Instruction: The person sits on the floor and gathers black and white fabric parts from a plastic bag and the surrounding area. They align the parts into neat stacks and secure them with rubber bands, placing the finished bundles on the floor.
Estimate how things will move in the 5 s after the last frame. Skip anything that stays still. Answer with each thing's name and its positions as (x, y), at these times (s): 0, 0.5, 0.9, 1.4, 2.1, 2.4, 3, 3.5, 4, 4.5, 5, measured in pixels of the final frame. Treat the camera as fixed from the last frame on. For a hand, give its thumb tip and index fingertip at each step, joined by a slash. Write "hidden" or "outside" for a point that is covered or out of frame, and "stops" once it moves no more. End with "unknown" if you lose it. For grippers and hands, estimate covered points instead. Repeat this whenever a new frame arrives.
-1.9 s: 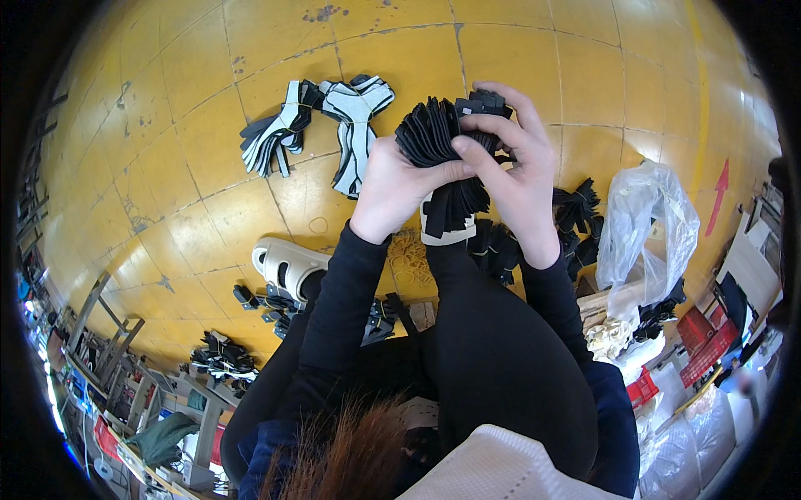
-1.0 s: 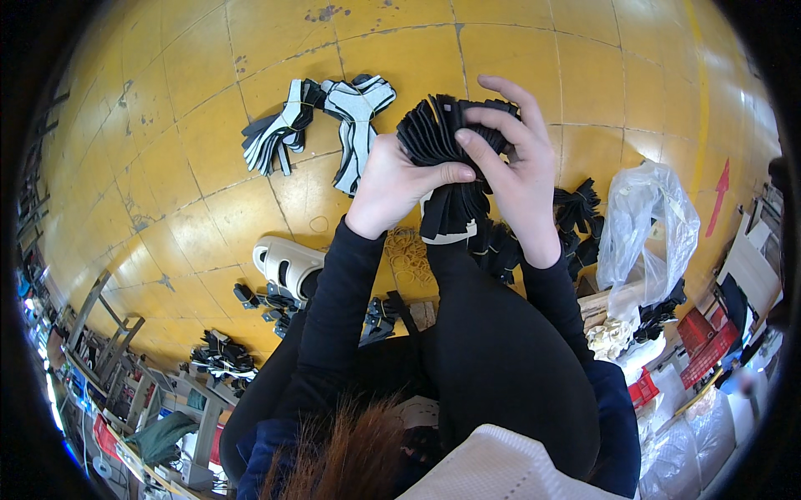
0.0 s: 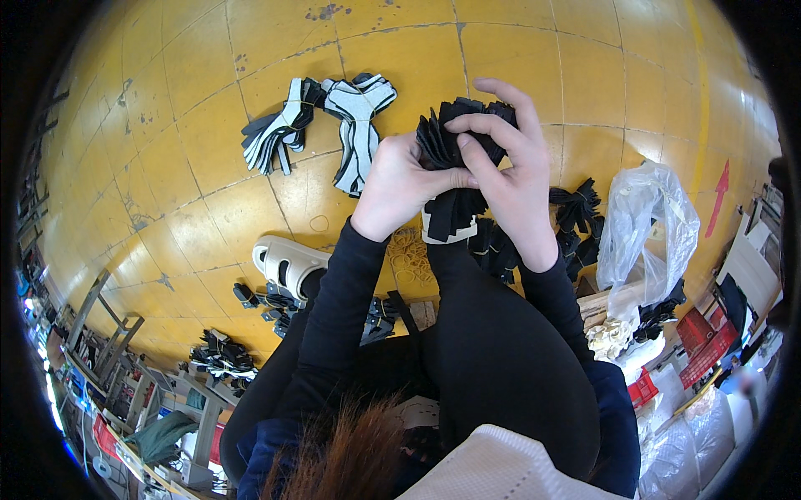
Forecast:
bundle of black fabric strips: (459, 160) (456, 158) (465, 155) (433, 148) (420, 134) (368, 123) (360, 112) (363, 153) (350, 125) stops
bundle of curved white and black fabric parts: (283, 125) (283, 125) (283, 125) (283, 125) (283, 125) (286, 131) (315, 117) (351, 109) (320, 137) stops
clear plastic bag of black parts: (646, 237) (646, 237) (646, 237) (646, 237) (646, 237) (646, 237) (646, 237) (646, 237) (647, 234) (614, 205) (625, 189)
left hand: (474, 175)/(455, 161) (465, 174)/(454, 143) (464, 170)/(451, 119) (411, 119)/(446, 134) (292, 139)/(265, 107) (300, 138)/(283, 129) (336, 120)/(302, 111) (352, 123)/(308, 96) (267, 141)/(267, 125) (301, 171)/(307, 148) (304, 189)/(309, 165)
right hand: (461, 147)/(463, 129) (458, 143)/(463, 100) (485, 123)/(492, 97) (477, 144)/(451, 115) (430, 129)/(417, 130) (356, 148)/(385, 123) (345, 140)/(363, 113) (355, 165)/(363, 130) (599, 244)/(614, 231) (586, 216)/(583, 202) (665, 180)/(668, 174)

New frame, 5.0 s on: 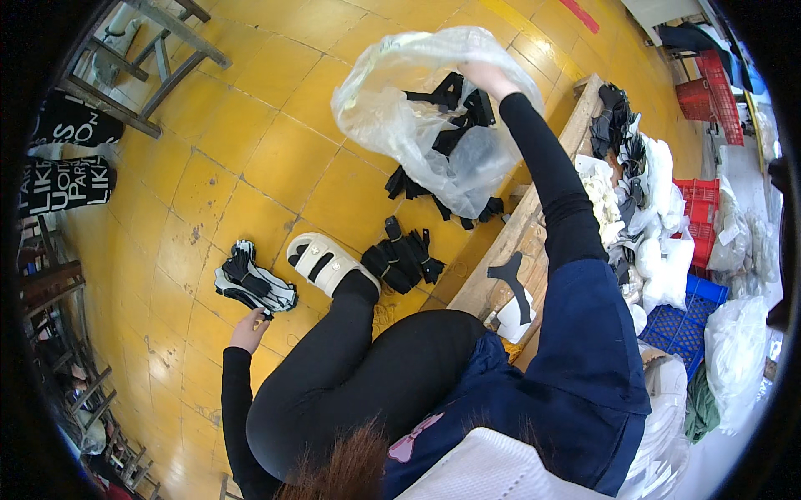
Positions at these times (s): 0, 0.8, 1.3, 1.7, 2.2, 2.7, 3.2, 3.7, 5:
clear plastic bag of black parts: (438, 112) (476, 122) (462, 119) (444, 122) stops
stack of black oval fabric pieces: hidden hidden hidden (466, 125) (318, 231) (316, 248) (310, 273) (307, 261) hidden
yellow rubber band: hidden hidden hidden hidden hidden hidden (310, 273) (327, 217) (312, 250)
left hand: (267, 324)/(262, 310) (306, 346)/(302, 332) (308, 339)/(304, 324) (310, 308)/(310, 295) (312, 219)/(325, 210) (303, 236)/(309, 230) (300, 262)/(307, 262) (300, 257)/(302, 249) (322, 268)/(302, 234)
right hand: (455, 64)/(459, 55) (479, 99)/(483, 86) (478, 114)/(484, 107) (462, 131)/(465, 130) (329, 228)/(326, 223) (316, 249)/(316, 240) (325, 302)/(332, 299) (318, 265)/(296, 210) (317, 275)/(299, 268)

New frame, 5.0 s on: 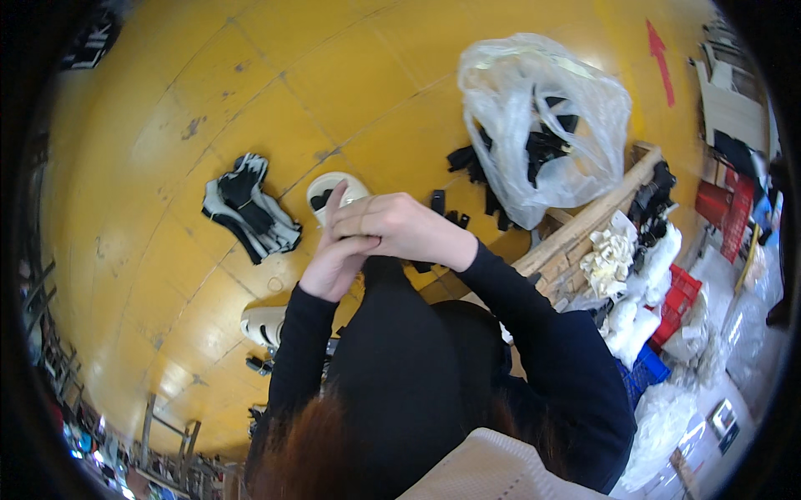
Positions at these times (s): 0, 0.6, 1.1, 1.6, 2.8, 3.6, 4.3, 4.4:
stack of black oval fabric pieces: hidden (338, 232) (338, 242) (340, 244) (328, 200) (318, 221) (310, 216) (309, 217)
few loose black oval fabric pieces: hidden hidden hidden hidden (355, 196) (357, 201) (348, 227) (343, 222)
yellow rubber band: (367, 215) (569, 148) hidden hidden (401, 174) (394, 175) (380, 199) (378, 199)
left hand: (371, 241)/(344, 181) (346, 241)/(354, 209) (341, 249)/(341, 225) (344, 245)/(350, 228) (331, 190)/(338, 172) (338, 217)/(336, 196) (311, 216)/(325, 188) (314, 216)/(328, 188)
right hand: (363, 248)/(343, 234) (545, 138)/(555, 119) (531, 179)/(543, 169) (532, 168)/(533, 160) (360, 191)/(355, 174) (366, 208)/(352, 177) (358, 221)/(336, 212) (358, 222)/(337, 215)

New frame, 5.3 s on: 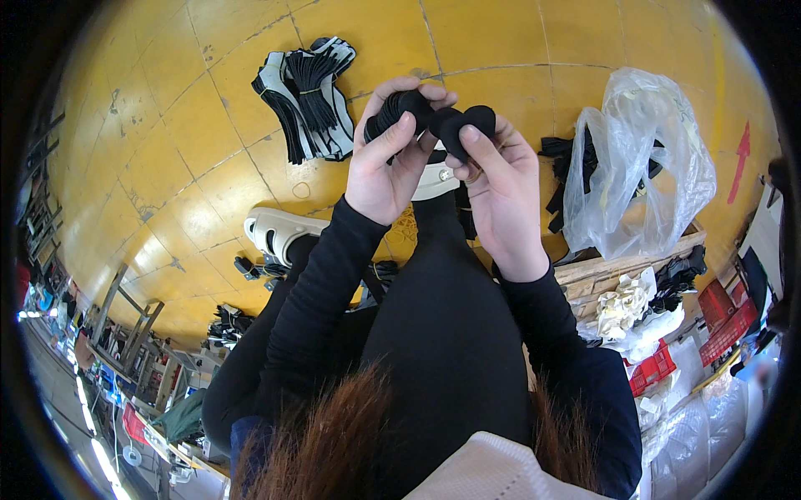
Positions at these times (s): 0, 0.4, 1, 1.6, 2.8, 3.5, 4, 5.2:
stack of black oval fabric pieces: (398, 116) (413, 130) (399, 126) (427, 132) (436, 166) (445, 153) (453, 142) (397, 120)
few loose black oval fabric pieces: (463, 127) (465, 128) (437, 146) (460, 127) hidden hidden hidden hidden
yellow rubber band: (508, 135) (525, 131) (515, 129) (531, 119) (465, 152) (471, 147) (498, 134) (531, 103)
left hand: (411, 120)/(414, 83) (423, 132)/(433, 93) (400, 112)/(419, 87) (436, 128)/(447, 97) (450, 173)/(441, 111) (461, 171)/(439, 107) (480, 165)/(492, 142) (444, 146)/(421, 99)
right hand: (471, 132)/(469, 114) (462, 132)/(475, 108) (454, 149)/(469, 120) (467, 134)/(482, 103) (432, 196)/(411, 133) (437, 185)/(412, 138) (455, 157)/(422, 124) (451, 132)/(456, 84)

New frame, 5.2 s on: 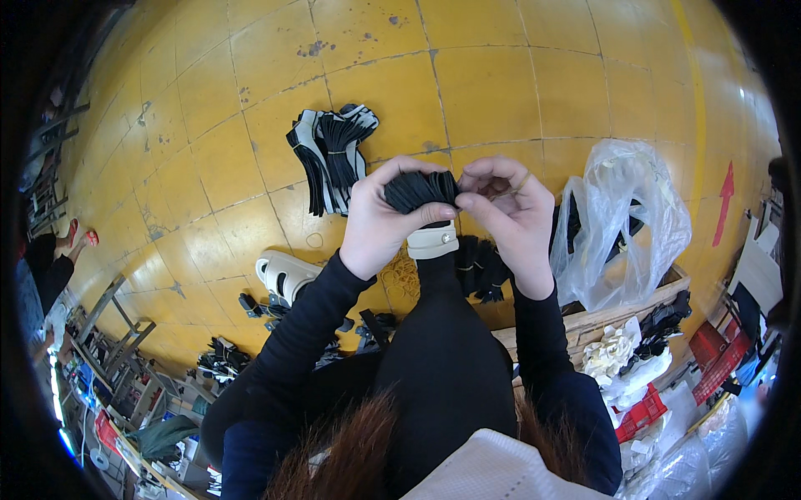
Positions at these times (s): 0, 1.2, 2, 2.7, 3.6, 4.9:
stack of black oval fabric pieces: (419, 191) (419, 206) (421, 209) (429, 215) (436, 219) (439, 225)
yellow rubber band: (521, 182) (518, 191) (517, 192) (513, 196) (510, 201) (507, 219)
left hand: (453, 214)/(437, 175) (449, 226)/(445, 179) (450, 234)/(445, 182) (455, 245)/(452, 180) (453, 245)/(451, 155) (443, 234)/(452, 151)
right hand: (460, 203)/(466, 167) (459, 205)/(463, 188) (460, 210)/(461, 192) (460, 212)/(457, 197) (450, 220)/(452, 195) (450, 229)/(452, 201)

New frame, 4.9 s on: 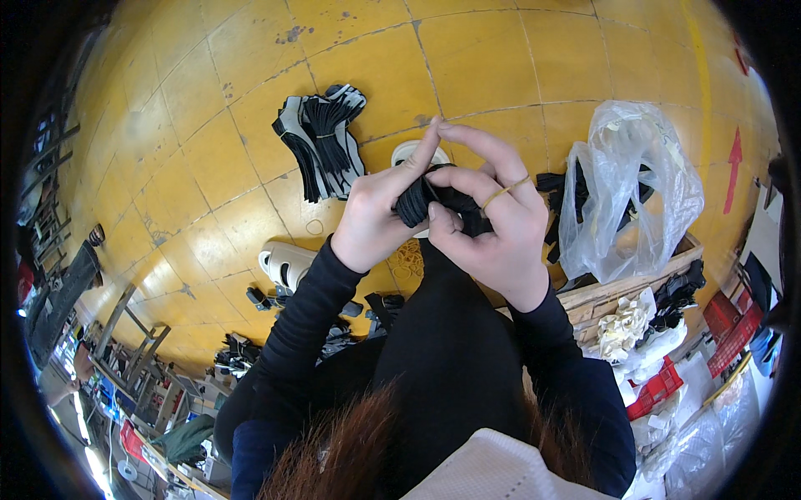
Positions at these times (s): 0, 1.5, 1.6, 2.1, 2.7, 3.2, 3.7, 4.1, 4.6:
stack of black oval fabric pieces: (432, 203) (435, 203) (434, 205) (437, 201) (445, 137) (436, 126) (436, 114) (436, 116) (443, 116)
yellow rubber band: (504, 191) (518, 184) (510, 186) (508, 179) (492, 130) hidden hidden hidden hidden
left hand: (439, 212)/(439, 121) (448, 225)/(436, 120) (447, 225)/(435, 119) (436, 210)/(431, 116) (434, 167)/(418, 112) (434, 133)/(427, 124) (441, 118)/(434, 116) (436, 116)/(429, 114) (389, 128)/(381, 139)
right hand: (443, 206)/(442, 175) (443, 207)/(445, 183) (441, 208)/(444, 184) (440, 208)/(447, 169) (450, 146)/(455, 112) (443, 129)/(445, 114) (449, 120)/(454, 98) (442, 124)/(452, 100) (440, 131)/(455, 104)

